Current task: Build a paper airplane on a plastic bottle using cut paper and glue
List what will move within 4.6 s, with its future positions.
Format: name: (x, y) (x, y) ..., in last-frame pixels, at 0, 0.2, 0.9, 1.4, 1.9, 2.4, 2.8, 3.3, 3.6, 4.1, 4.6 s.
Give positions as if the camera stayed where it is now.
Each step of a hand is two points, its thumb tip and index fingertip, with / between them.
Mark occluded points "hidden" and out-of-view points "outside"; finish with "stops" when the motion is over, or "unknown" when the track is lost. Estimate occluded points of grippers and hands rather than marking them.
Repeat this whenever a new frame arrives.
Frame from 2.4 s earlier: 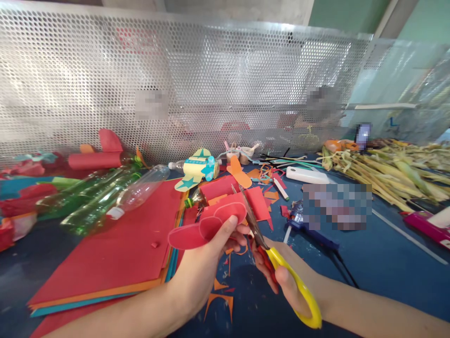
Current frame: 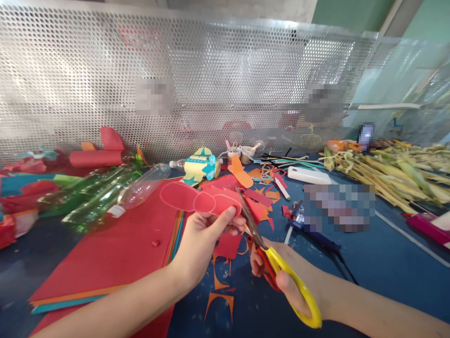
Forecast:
red paper propeller cutout: (205, 203) (205, 205) (205, 203) (202, 199) (202, 191) stops
left hand: (239, 209)/(240, 217) (239, 211)/(241, 219) (238, 210)/(243, 218) (234, 209)/(235, 221) (231, 205)/(230, 215) (233, 206)/(231, 218) (234, 206)/(231, 218) (227, 200)/(229, 215) stops

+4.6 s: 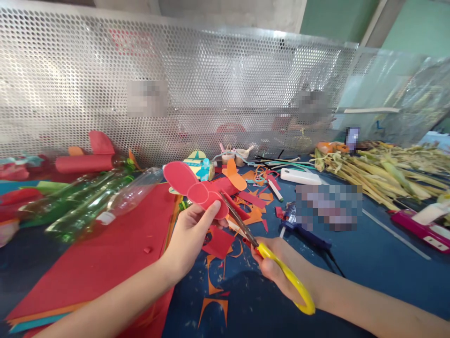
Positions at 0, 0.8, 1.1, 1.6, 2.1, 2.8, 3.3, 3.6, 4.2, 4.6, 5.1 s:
red paper propeller cutout: (198, 193) (197, 191) (200, 189) (204, 191) (211, 197) stops
left hand: (222, 203)/(225, 218) (219, 203)/(223, 217) (219, 201)/(222, 210) (224, 204)/(226, 212) (231, 211)/(233, 224) (236, 215)/(238, 232) (236, 216)/(238, 233) (236, 216)/(239, 229) (235, 216)/(238, 232) (234, 214)/(238, 228) (228, 213)/(235, 217)
right hand: (258, 261)/(266, 268) (258, 260)/(266, 268) (258, 261)/(266, 267) (264, 268)/(258, 278) (271, 270)/(251, 272) (267, 272)/(256, 273) (270, 270)/(262, 274) (267, 267)/(263, 276) (269, 271)/(266, 276) (267, 269)/(262, 274) (266, 267)/(266, 273)

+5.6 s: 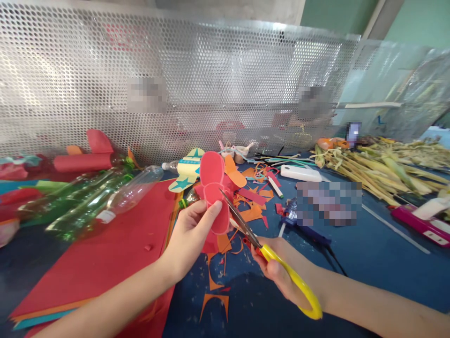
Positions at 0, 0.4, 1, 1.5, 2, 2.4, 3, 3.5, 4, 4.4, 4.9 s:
red paper propeller cutout: (213, 193) (213, 194) (213, 194) (213, 193) (221, 198) (220, 200) (227, 205) stops
left hand: (223, 203)/(230, 215) (222, 202)/(230, 218) (217, 204)/(224, 217) (216, 199)/(219, 205) (227, 204)/(229, 209) (226, 207)/(230, 210) (231, 212)/(237, 217) stops
right hand: (264, 264)/(269, 274) (259, 265)/(266, 275) (264, 272)/(266, 272) (261, 275)/(266, 267) (273, 276)/(250, 270) (278, 273)/(252, 272) (277, 274)/(260, 273) (278, 271)/(266, 270) (276, 268)/(267, 271) (273, 268)/(266, 271) (273, 268)/(265, 271)

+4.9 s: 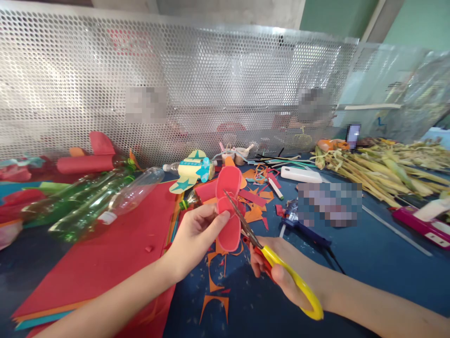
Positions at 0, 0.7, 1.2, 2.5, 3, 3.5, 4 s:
red paper propeller cutout: (228, 207) (227, 211) (227, 215) (224, 212) (223, 211) (221, 209) (219, 209)
left hand: (232, 214)/(236, 221) (241, 217)/(241, 239) (241, 219)/(243, 242) (233, 219)/(236, 237) (232, 216)/(233, 234) (225, 214)/(221, 230) (221, 214)/(216, 230)

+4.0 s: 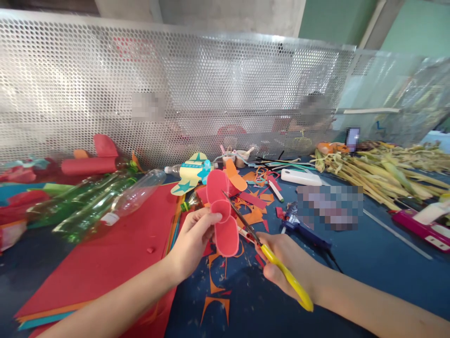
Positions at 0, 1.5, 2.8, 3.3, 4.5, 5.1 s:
red paper propeller cutout: (221, 210) (207, 197) (204, 231) (213, 227) (245, 260) (243, 273)
scissors with yellow and red handles: (262, 248) (257, 223) (248, 205) (257, 206) stops
bottle airplane with red body and orange wings: (202, 194) (202, 194) (202, 194) (202, 194) (217, 191) (231, 198)
left hand: (223, 215)/(218, 231) (215, 197)/(216, 196) (206, 223)/(196, 239) (212, 224)/(212, 225) (200, 227)/(211, 218) (228, 242)/(241, 228)
right hand: (262, 269)/(266, 262) (248, 221)/(252, 245) (252, 205)/(255, 213) (241, 223)/(240, 217) (254, 252)/(254, 259) (250, 263)/(247, 270)

